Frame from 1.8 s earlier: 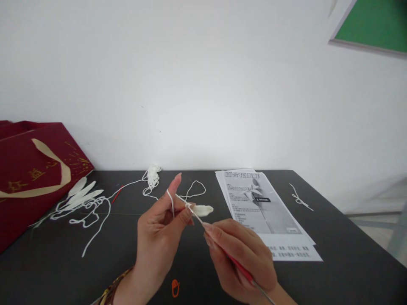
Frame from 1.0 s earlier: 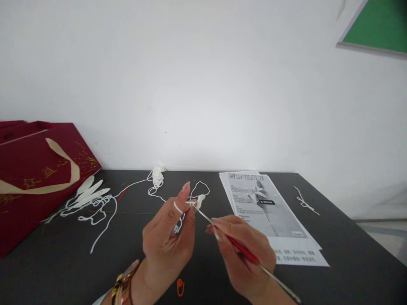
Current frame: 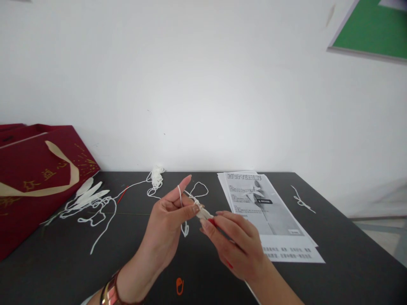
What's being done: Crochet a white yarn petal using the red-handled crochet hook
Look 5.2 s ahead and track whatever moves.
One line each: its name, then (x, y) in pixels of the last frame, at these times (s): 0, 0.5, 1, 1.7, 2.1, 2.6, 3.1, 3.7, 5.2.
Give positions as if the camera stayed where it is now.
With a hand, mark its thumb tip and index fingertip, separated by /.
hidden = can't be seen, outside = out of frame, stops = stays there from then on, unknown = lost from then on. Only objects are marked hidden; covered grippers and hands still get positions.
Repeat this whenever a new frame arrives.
red-handled crochet hook: (224, 246) (238, 238) (249, 218) (248, 218) (248, 217) (254, 224) (258, 235) (252, 223) (227, 204)
white crocheted petal with working yarn: (203, 213) (201, 206) (199, 238) (192, 261) (192, 268) (190, 276) (188, 279) (190, 281) (207, 218)
left hand: (200, 202)/(191, 176) (198, 203)/(196, 208) (202, 223)/(204, 187) (200, 245)/(213, 201) (200, 253)/(215, 205) (197, 259)/(215, 207) (194, 255)/(218, 209) (198, 266)/(218, 216) (208, 210)/(199, 184)
right hand: (210, 232)/(201, 224) (216, 224)/(212, 219) (232, 214)/(229, 218) (234, 219)/(234, 223) (236, 222)/(236, 223) (240, 237)/(238, 232) (236, 249)/(239, 240) (240, 230)/(237, 229) (225, 197)/(223, 203)

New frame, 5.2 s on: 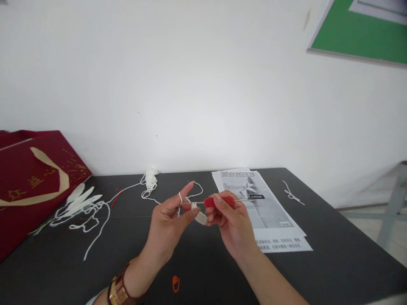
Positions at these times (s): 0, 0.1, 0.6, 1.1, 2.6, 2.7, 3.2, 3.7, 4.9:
red-handled crochet hook: (218, 202) (218, 203) (216, 222) (225, 206) (216, 199) (217, 198) (213, 201) (227, 202) (239, 215)
white crocheted petal with working yarn: (200, 216) (199, 215) (198, 224) (188, 228) (198, 223) (198, 223) (190, 228) (185, 237) (185, 228)
left hand: (200, 208)/(191, 183) (199, 206)/(189, 183) (195, 208)/(197, 185) (185, 213)/(191, 182) (200, 216)/(202, 196) (200, 214)/(202, 196) (198, 210)/(197, 194) (199, 217)/(200, 199) (194, 211)/(201, 200)
right hand: (216, 195)/(214, 201) (213, 197)/(211, 202) (207, 221)/(198, 213) (220, 207)/(217, 204) (217, 193)/(213, 197) (217, 192)/(212, 197) (216, 193)/(212, 199) (226, 195)/(222, 202) (229, 214)/(224, 213)

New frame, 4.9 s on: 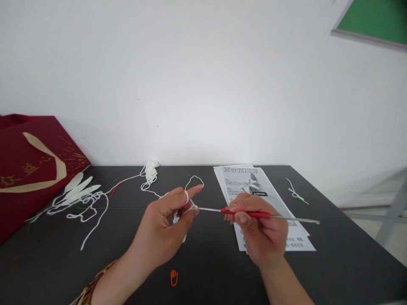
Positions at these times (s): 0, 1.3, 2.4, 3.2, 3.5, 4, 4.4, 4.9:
red-handled crochet hook: (248, 214) (249, 220) (238, 225) (208, 231) (222, 236) (246, 215) (245, 208) (222, 196)
white crocheted petal with working yarn: (186, 225) (185, 230) (185, 204) (188, 209) (188, 202) (183, 233) (179, 247) (200, 216)
left hand: (196, 207)/(204, 195) (197, 209)/(193, 216) (190, 202)/(193, 209) (192, 197)/(188, 187) (191, 198)/(189, 207) (197, 217)/(196, 212) (197, 231)/(204, 201) (199, 207)/(203, 189)
right hand: (235, 213)/(231, 211) (232, 218)/(228, 216) (220, 219)/(214, 214) (202, 236)/(190, 229) (212, 227)/(200, 217) (234, 213)/(226, 214) (243, 201)/(233, 208) (225, 188)/(217, 194)

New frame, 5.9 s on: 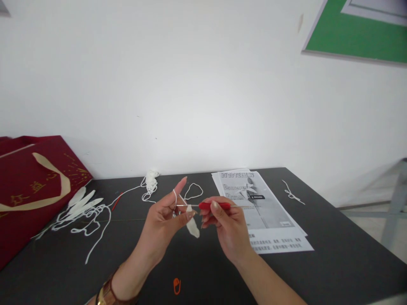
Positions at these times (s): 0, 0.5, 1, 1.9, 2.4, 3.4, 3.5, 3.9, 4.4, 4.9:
red-handled crochet hook: (214, 206) (215, 223) (215, 220) (226, 211) (231, 216) (212, 204) stops
white crocheted petal with working yarn: (192, 224) (193, 222) (184, 241) (174, 249) (166, 259) (190, 232) (192, 235) (195, 225) (183, 230) (190, 235)
left hand: (196, 210)/(186, 181) (196, 208)/(187, 184) (186, 219)/(194, 187) (178, 228)/(191, 187) (170, 237)/(194, 195) (195, 220)/(197, 197) (197, 219)/(199, 198) (196, 209)/(196, 199) (195, 211)/(192, 191) (200, 215)/(198, 197)
right hand: (211, 203)/(205, 204) (205, 219)/(196, 210) (207, 220)/(201, 215) (224, 210)/(218, 211) (227, 218)/(222, 217) (213, 195)/(205, 200) stops

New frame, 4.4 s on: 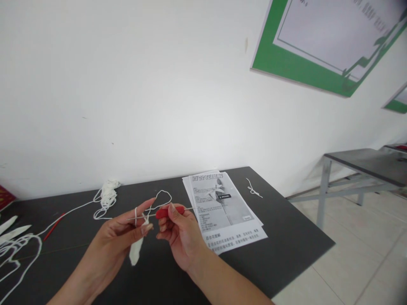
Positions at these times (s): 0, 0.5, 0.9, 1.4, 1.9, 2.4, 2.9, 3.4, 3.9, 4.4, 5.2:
red-handled crochet hook: (169, 212) (169, 213) (168, 216) (169, 220) (167, 218) (165, 217) (166, 213) (163, 215) (161, 220) (163, 218) (167, 212)
white crocheted petal with working yarn: (136, 247) (144, 250) (142, 248) (154, 242) (145, 236) (151, 228) (134, 239) (135, 248) (134, 255) (136, 253) (151, 238)
left hand: (152, 222)/(152, 200) (156, 226)/(158, 205) (154, 229)/(163, 210) (149, 239)/(137, 256) (129, 223)/(130, 248) (124, 221)/(146, 211) (148, 220)/(146, 196) (149, 224)/(136, 188) (152, 226)/(133, 187) (153, 225)/(135, 187) (156, 219)/(144, 189)
right hand: (171, 203)/(162, 209) (171, 202)/(163, 209) (173, 202)/(165, 216) (171, 206)/(166, 216) (171, 203)/(166, 212) (170, 205)/(163, 212) (169, 205)/(161, 209) (165, 208)/(159, 211) (162, 211)/(157, 215) (161, 210)/(157, 216) (160, 211)/(161, 206)

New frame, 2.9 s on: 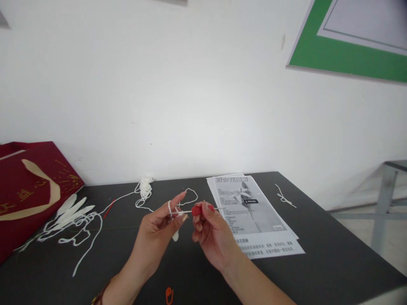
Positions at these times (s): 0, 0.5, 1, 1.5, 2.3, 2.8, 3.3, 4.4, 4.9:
red-handled crochet hook: (201, 210) (199, 211) (197, 215) (197, 214) (200, 209) (203, 209) (210, 200) (238, 194) (265, 180)
white crocheted petal with working yarn: (176, 229) (176, 237) (176, 243) (177, 241) (187, 231) (192, 232) (198, 222) (229, 214) (249, 194)
thin green floral wire: (118, 227) (118, 227) (118, 227) (118, 227) (118, 227) (118, 227) (118, 227) hidden (98, 215)
left hand: (186, 214)/(182, 192) (187, 218)/(173, 184) (191, 220)/(171, 183) (191, 219)/(172, 183) (192, 214)/(179, 186) (197, 219)/(180, 190) (198, 228)/(196, 198) (131, 208)/(133, 199) (81, 207)/(72, 210)
right hand: (203, 203)/(196, 206) (201, 205)/(194, 207) (198, 207)/(192, 211) (197, 206)/(192, 212) (195, 207)/(194, 203) (191, 212)/(194, 207) (202, 202)/(203, 199) (225, 195)/(226, 192) (245, 178)/(246, 175)

